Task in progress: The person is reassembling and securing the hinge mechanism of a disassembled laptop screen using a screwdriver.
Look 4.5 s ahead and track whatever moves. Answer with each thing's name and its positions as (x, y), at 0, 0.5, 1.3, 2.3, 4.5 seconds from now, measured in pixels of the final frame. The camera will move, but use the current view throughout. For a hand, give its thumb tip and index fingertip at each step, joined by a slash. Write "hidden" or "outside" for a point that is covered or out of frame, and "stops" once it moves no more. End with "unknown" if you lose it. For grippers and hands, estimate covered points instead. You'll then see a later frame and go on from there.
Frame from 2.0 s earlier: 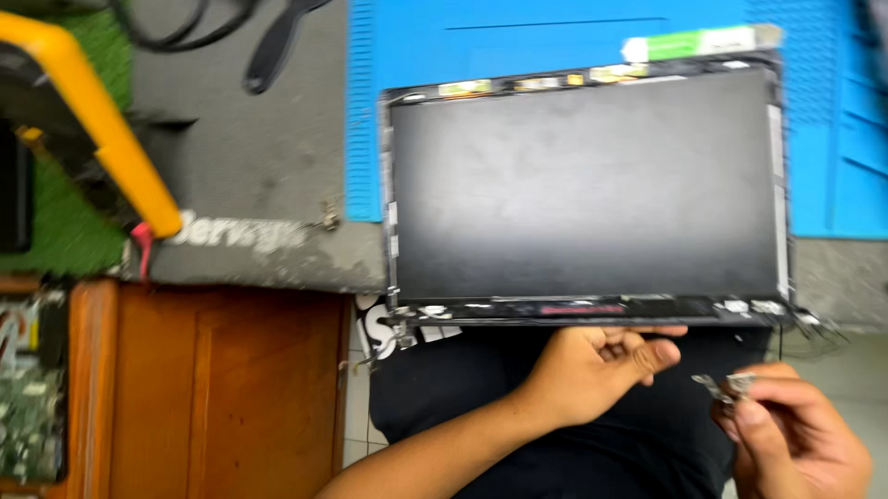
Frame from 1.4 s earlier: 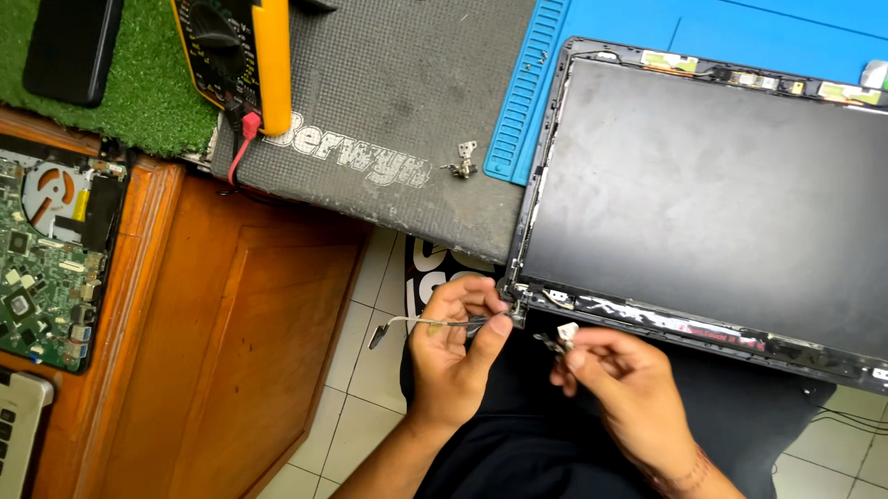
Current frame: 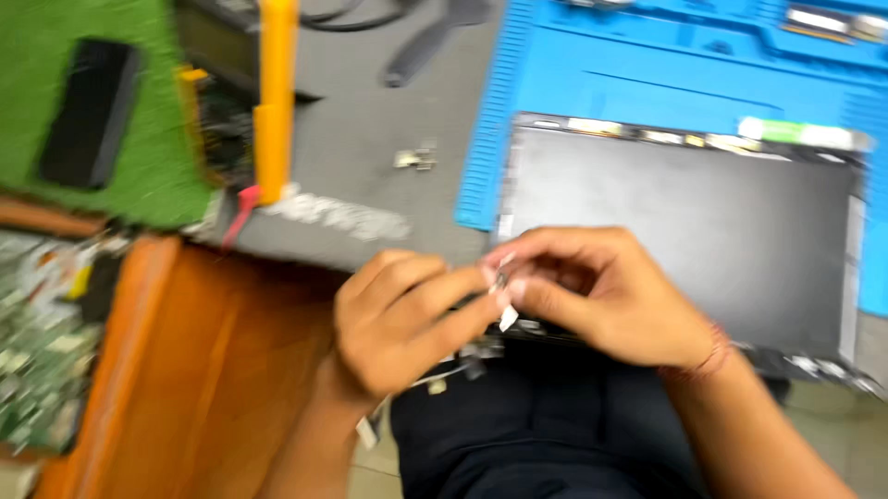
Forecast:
laptop screen assembly: (687, 243) (687, 243) (634, 253) (687, 252) (658, 234)
small metal hinge: (504, 294) (734, 482) (846, 407) (858, 404) (868, 368)
left hand: (494, 302)/(503, 294) outside/(741, 498) (753, 392)/(764, 414) (872, 392)/(880, 385) (845, 361)/(858, 343)
right hand: (510, 292)/(486, 270) outside (876, 429)/(877, 416) (869, 423)/(874, 411) outside

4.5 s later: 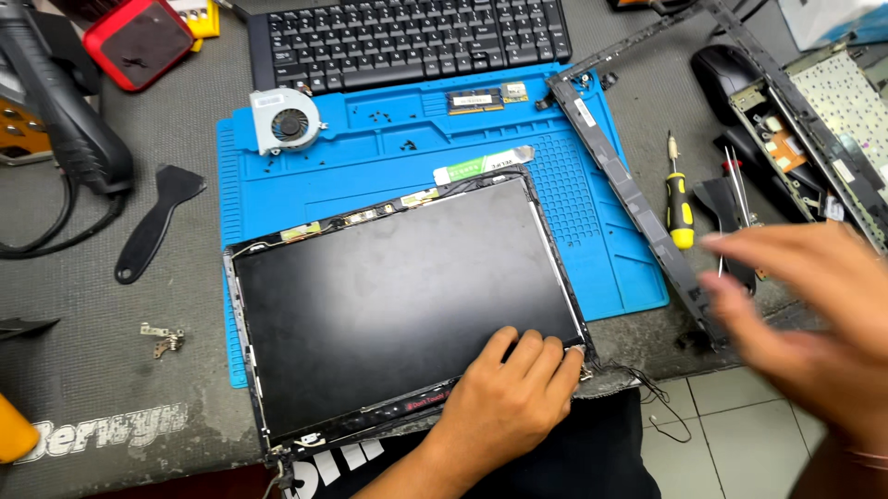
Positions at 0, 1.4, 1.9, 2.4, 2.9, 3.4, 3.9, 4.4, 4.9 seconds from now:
yellow and black screwdriver: (677, 198) (677, 198) (677, 198) (706, 174) (654, 352) (582, 463) outside outside outside
left hand: (561, 374)/(569, 351) (570, 374)/(572, 351) (570, 379)/(567, 355) (568, 375)/(567, 348) (564, 406)/(554, 346) (482, 485)/(502, 444) (472, 487)/(477, 475) (468, 489)/(474, 481) (489, 496)/(498, 477)

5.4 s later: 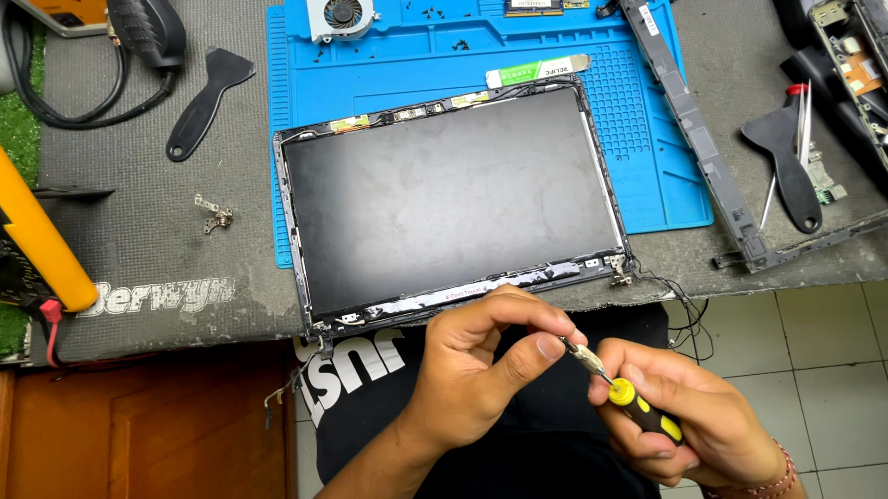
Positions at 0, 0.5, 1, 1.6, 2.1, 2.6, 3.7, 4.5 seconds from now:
yellow and black screwdriver: (629, 398) (637, 380) (862, 310) (753, 251) (780, 253) (735, 300) (764, 276) (821, 279)
left hand: (558, 338)/(564, 330) (562, 335)/(565, 283) (620, 299)/(597, 272) (642, 275)/(615, 257) (648, 268)/(639, 264) (649, 295)/(635, 288) (355, 177)/(357, 193) (461, 280)/(413, 192)
right hand: (628, 370)/(600, 403) (665, 385)/(610, 358) outside/(836, 283) (721, 253)/(711, 247) (771, 261)/(735, 251) (725, 312)/(699, 290) (821, 278)/(785, 272) (776, 283)/(767, 281)

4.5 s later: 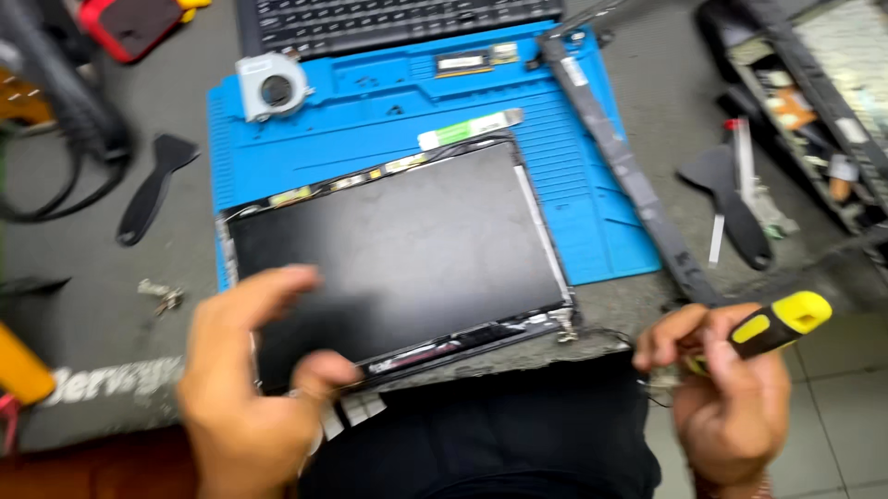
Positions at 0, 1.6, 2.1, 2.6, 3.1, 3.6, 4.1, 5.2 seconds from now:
yellow and black screwdriver: (749, 337) hidden hidden hidden (423, 295) (404, 317) (384, 318) (262, 272)
left hand: (357, 381)/(310, 291) (228, 259)/(220, 253) (211, 242)/(215, 254) (208, 255)/(222, 257) (193, 237)/(209, 239) (220, 252)/(206, 255) (219, 297)/(219, 304) (160, 284)/(149, 268)
right hand: (703, 344)/(697, 339) (684, 275)/(679, 249) unknown

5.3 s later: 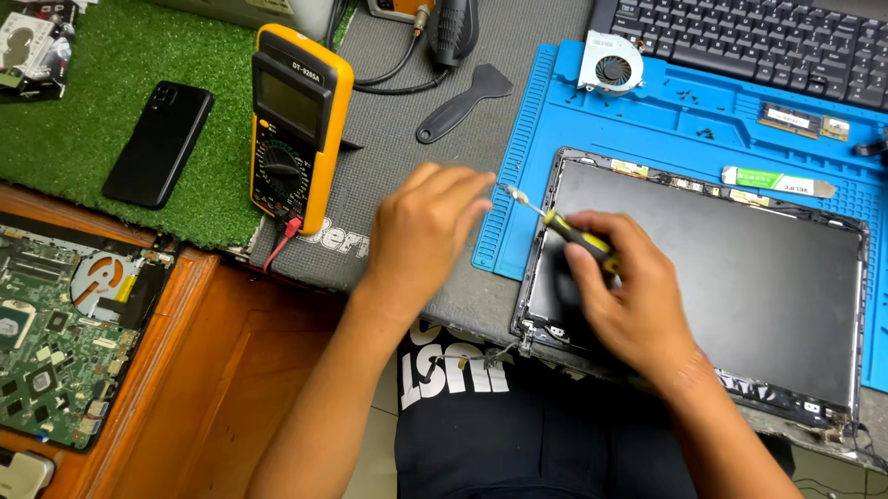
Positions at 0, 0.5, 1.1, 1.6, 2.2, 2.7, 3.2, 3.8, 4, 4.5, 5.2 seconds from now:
small metal hinge: (837, 431) (837, 431) (837, 431) (837, 431) (837, 431) (837, 431) (837, 431) (837, 431) (837, 431) (857, 427) (871, 430)
yellow and black screwdriver: (566, 229) (715, 370) (850, 482) outside outside outside outside outside outside outside outside
left hand: (495, 204)/(497, 184) (651, 296)/(665, 293) (758, 383)/(753, 379) (784, 394)/(777, 386) (778, 390)/(776, 385) (790, 406)/(793, 400) (815, 417)/(819, 406) outside (848, 443)/(853, 424) (882, 441)/(857, 432) outside
right hand: (578, 251)/(573, 223) (742, 391)/(721, 360) outside/(866, 472) outside outside outside outside outside outside (874, 463)/outside (873, 468)/outside

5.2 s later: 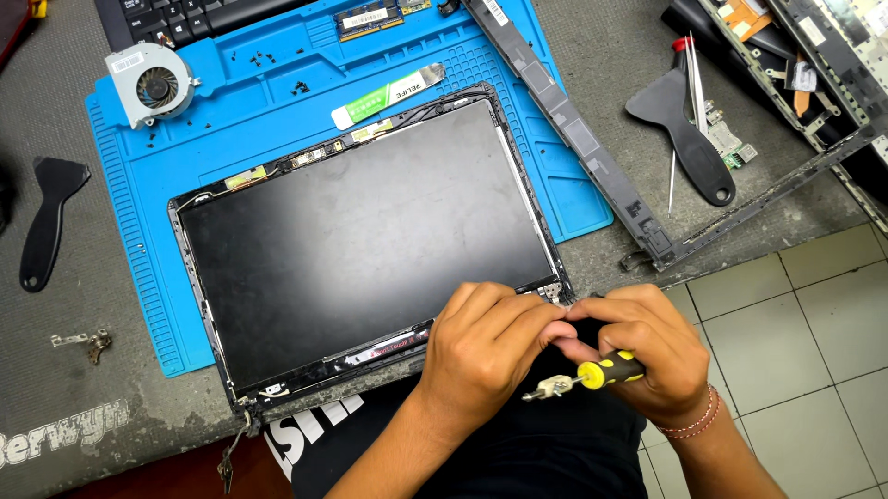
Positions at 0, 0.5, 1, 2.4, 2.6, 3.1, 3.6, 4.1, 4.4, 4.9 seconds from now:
yellow and black screwdriver: (599, 373) (609, 349) (693, 271) (628, 271) (623, 275) (635, 307) (668, 299) (660, 283) (659, 282) (641, 283)
left hand: (566, 320)/(555, 315) (564, 334)/(558, 308) (561, 313)/(538, 296) (563, 314)/(540, 296) (562, 316)/(540, 296) (671, 356)/(648, 292) (651, 305)/(724, 274) (630, 284)/(718, 233) (624, 276)/(724, 233) (668, 301)/(731, 224)
right hand: (563, 338)/(607, 353) (558, 332)/(603, 344) (703, 308)/(668, 295) (630, 297)/(646, 246) (614, 303)/(640, 251) (599, 273)/(650, 298) (592, 299)/(639, 267) (616, 297)/(673, 300) (621, 279)/(659, 297) (641, 273)/(673, 305)

